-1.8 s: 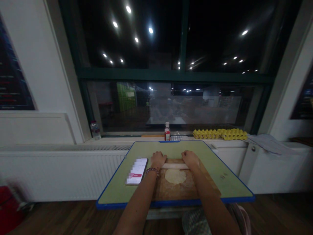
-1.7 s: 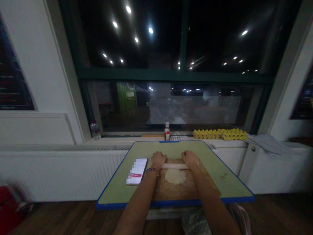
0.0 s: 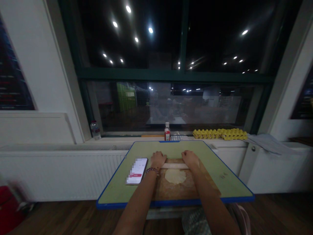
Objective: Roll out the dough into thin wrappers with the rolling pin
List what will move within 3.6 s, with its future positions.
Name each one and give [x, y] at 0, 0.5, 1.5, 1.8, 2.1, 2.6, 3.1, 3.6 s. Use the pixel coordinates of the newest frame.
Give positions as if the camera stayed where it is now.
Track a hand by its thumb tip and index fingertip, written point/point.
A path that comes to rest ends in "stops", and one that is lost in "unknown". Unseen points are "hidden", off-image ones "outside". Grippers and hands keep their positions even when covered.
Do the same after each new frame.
wooden rolling pin: [175, 166] [175, 166] [175, 167] [175, 168] [175, 170] [177, 174] [177, 176] [177, 172]
left hand: [165, 156]/[163, 158] [165, 156]/[163, 157] [167, 158]/[166, 156] [170, 163]/[170, 160] [171, 164]/[170, 162] [173, 170]/[174, 163] [181, 182]/[177, 166] [182, 173]/[176, 161]
right hand: [184, 153]/[184, 156] [184, 153]/[184, 156] [184, 156]/[186, 157] [183, 158]/[185, 158] [184, 162]/[183, 159] [186, 166]/[184, 162] [187, 170]/[184, 162] [184, 166]/[182, 164]

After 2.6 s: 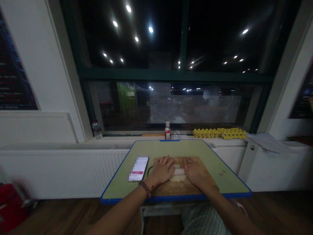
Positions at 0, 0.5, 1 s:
left hand: [174, 168]/[174, 161] [182, 179]/[178, 164] [182, 170]/[177, 160]

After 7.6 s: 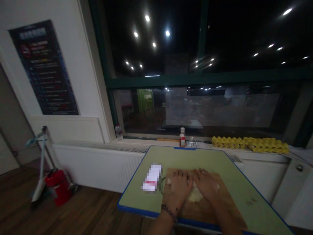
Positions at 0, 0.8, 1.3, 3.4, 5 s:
left hand: [189, 179]/[187, 176] [191, 189]/[191, 184] [190, 188]/[190, 184] [184, 168]/[182, 164] [188, 171]/[185, 173]
right hand: [198, 178]/[193, 174] [203, 185]/[197, 181] [200, 182]/[199, 180] [199, 163]/[198, 163] [189, 174]/[191, 169]

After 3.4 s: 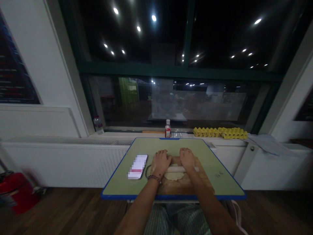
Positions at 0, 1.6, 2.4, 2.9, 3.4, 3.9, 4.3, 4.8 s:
wooden rolling pin: [177, 169] [175, 166] [175, 166] [176, 165] stops
left hand: [169, 156]/[167, 152] [172, 158]/[169, 160] [171, 156]/[168, 158] [169, 153]/[168, 156] [168, 149]/[167, 152] stops
right hand: [182, 150]/[181, 151] [173, 161]/[175, 157] [173, 158]/[176, 154] [177, 150]/[178, 152] [178, 146]/[177, 148] stops

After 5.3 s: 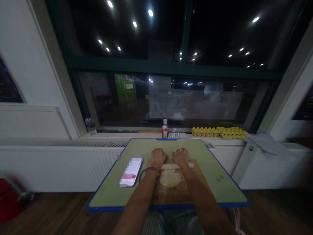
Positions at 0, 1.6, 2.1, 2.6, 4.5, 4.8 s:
left hand: [164, 153]/[163, 153] [167, 162]/[167, 163] [166, 158]/[162, 156] [166, 157]/[162, 156] [165, 157]/[164, 160] [165, 157]/[163, 160]
right hand: [174, 152]/[178, 152] [173, 160]/[176, 153] [172, 158]/[178, 153] stops

